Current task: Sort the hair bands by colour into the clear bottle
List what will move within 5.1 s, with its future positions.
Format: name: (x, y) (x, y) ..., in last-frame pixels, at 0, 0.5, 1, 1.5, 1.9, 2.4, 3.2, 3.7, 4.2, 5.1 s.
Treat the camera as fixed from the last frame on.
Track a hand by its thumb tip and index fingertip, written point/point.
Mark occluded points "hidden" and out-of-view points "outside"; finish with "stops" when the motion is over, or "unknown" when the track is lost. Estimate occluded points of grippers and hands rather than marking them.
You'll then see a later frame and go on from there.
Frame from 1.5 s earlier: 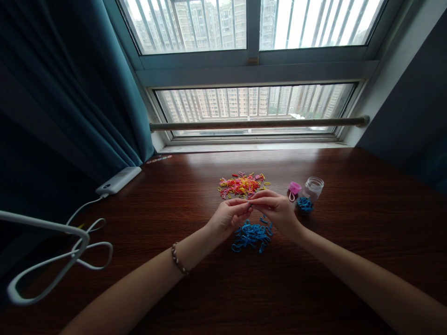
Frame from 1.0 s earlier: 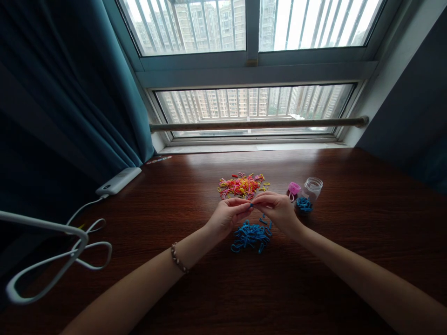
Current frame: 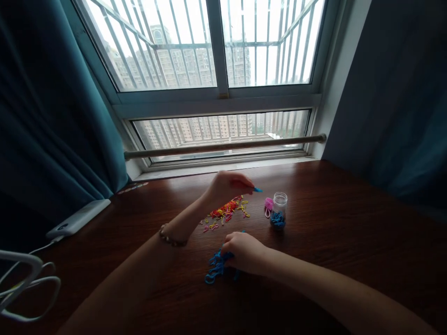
bunch of blue hair bands: (258, 191) (279, 195) hidden hidden hidden hidden hidden hidden hidden hidden
bunch of blue hair bands: hidden hidden hidden hidden hidden (223, 252) (231, 230) (277, 191) (278, 202) hidden
left hand: (254, 195)/(254, 191) (278, 195)/(284, 197) (279, 195)/(284, 198) (231, 224)/(235, 224) (215, 242)/(215, 246) (219, 256)/(225, 253) stops
right hand: (226, 268)/(223, 260) (228, 266)/(227, 261) (228, 263)/(228, 262) (232, 251)/(226, 252) (228, 242)/(226, 243) (227, 252)/(225, 252) (231, 233)/(229, 232) (279, 191)/(279, 190) (277, 197)/(277, 199) (245, 255)/(242, 260)

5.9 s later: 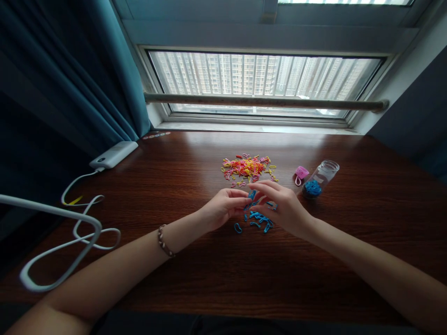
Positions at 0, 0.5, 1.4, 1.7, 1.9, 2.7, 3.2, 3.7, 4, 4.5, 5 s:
bunch of blue hair bands: (251, 196) (252, 200) (253, 195) (250, 201) (251, 202) (242, 186) (244, 204) (247, 203) (247, 202) (249, 201) (249, 198)
left hand: (253, 201)/(254, 200) (252, 200)/(257, 198) (250, 201)/(250, 197) (250, 203)/(253, 199) (251, 203)/(255, 201) (241, 189)/(239, 185) (247, 202)/(247, 200) (248, 200)/(248, 199) (248, 202)/(248, 199) (251, 201)/(254, 201) (249, 201)/(250, 197)
right hand: (254, 208)/(247, 190) (257, 199)/(253, 200) (259, 192)/(259, 188) (255, 201)/(254, 200) (256, 201)/(254, 201) (242, 225)/(243, 217) (249, 208)/(245, 210) (254, 210)/(248, 211) (256, 203)/(248, 206) (254, 201)/(251, 204) (256, 200)/(252, 203)

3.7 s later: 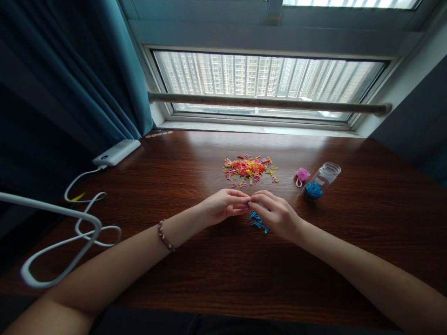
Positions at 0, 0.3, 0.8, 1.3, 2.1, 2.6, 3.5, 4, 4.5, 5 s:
bunch of blue hair bands: (248, 204) (248, 203) (250, 202) (250, 199) (251, 202) (249, 202) (336, 153) (336, 167) (334, 167) hidden
left hand: (249, 201)/(249, 200) (249, 203)/(249, 199) (252, 202)/(255, 202) (251, 202)/(251, 198) (251, 201)/(253, 198) (251, 200)/(251, 200) (333, 155)/(334, 152) (334, 164)/(339, 168) (335, 163)/(339, 169) (285, 174)/(287, 175)
right hand: (255, 211)/(248, 212) (257, 204)/(249, 206) (255, 202)/(252, 204) (257, 201)/(253, 204) (255, 205)/(253, 206) (254, 203)/(252, 204) (260, 205)/(254, 207) (259, 206)/(255, 209) (261, 205)/(255, 208) (275, 190)/(268, 188)

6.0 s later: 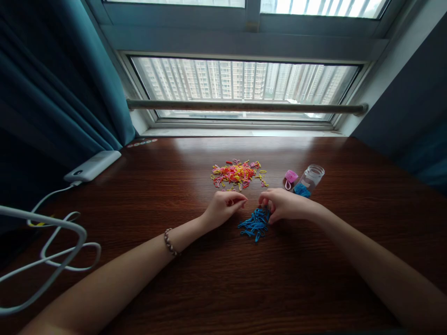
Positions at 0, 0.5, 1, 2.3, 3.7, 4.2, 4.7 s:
bunch of blue hair bands: hidden (264, 214) (254, 206) (314, 170) hidden hidden hidden
left hand: (245, 202)/(247, 203) (245, 202)/(247, 202) (245, 202)/(247, 203) (244, 204)/(245, 208) (246, 227)/(248, 228) (255, 223)/(254, 223) (259, 224)/(261, 222)
right hand: (271, 221)/(261, 207) (272, 215)/(267, 215) (261, 206)/(256, 208) (318, 167)/(316, 167) (270, 223)/(267, 226) (264, 224)/(259, 211) (264, 224)/(257, 224)

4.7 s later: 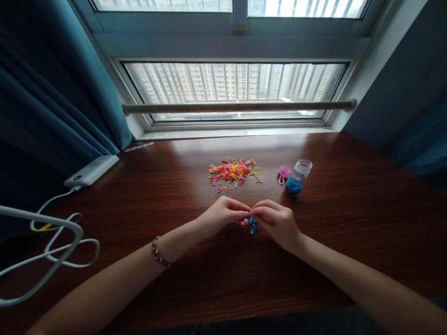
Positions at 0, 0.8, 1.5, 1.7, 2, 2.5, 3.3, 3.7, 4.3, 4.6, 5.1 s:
bunch of blue hair bands: (251, 217) (287, 158) (306, 160) (303, 162) hidden hidden hidden hidden hidden hidden hidden
bunch of blue hair bands: hidden hidden hidden hidden hidden hidden hidden hidden (247, 219) (248, 211) (255, 202)
left hand: (252, 217)/(255, 215) (286, 157)/(287, 159) (306, 158)/(309, 163) (305, 157)/(308, 162) (308, 155)/(310, 162) (309, 161)/(311, 162) (233, 211)/(238, 211) (233, 228)/(237, 210) (240, 218)/(240, 216) (241, 218)/(244, 212) (240, 217)/(240, 217)
right hand: (256, 216)/(250, 217) (256, 214)/(254, 208) (254, 220)/(249, 216) (254, 220)/(249, 217) (254, 220)/(249, 218) (256, 217)/(251, 215) (260, 191)/(268, 190) (252, 212)/(247, 213) (250, 221)/(246, 220) (251, 213)/(247, 212) (255, 202)/(253, 205)

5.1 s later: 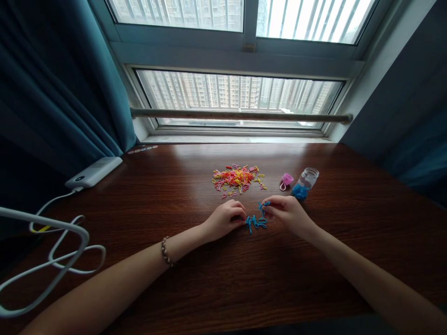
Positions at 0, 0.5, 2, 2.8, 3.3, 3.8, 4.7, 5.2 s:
bunch of blue hair bands: (263, 207) (316, 160) (309, 176) hidden hidden hidden hidden hidden
bunch of blue hair bands: (254, 222) (254, 222) (254, 222) (254, 223) (253, 224) (251, 224) (243, 206) (238, 202)
left hand: (247, 222)/(247, 222) (247, 221)/(248, 223) (247, 221)/(246, 221) (249, 218)/(248, 220) (251, 221)/(251, 223) (250, 226)/(252, 229) (243, 211)/(241, 214) (239, 208)/(237, 209)
right hand: (264, 207)/(262, 210) (318, 160)/(317, 158) (313, 168)/(315, 167) (265, 226)/(260, 229) (257, 226)/(253, 222) (255, 225)/(253, 226) (251, 224)/(247, 222) (247, 223)/(246, 223)

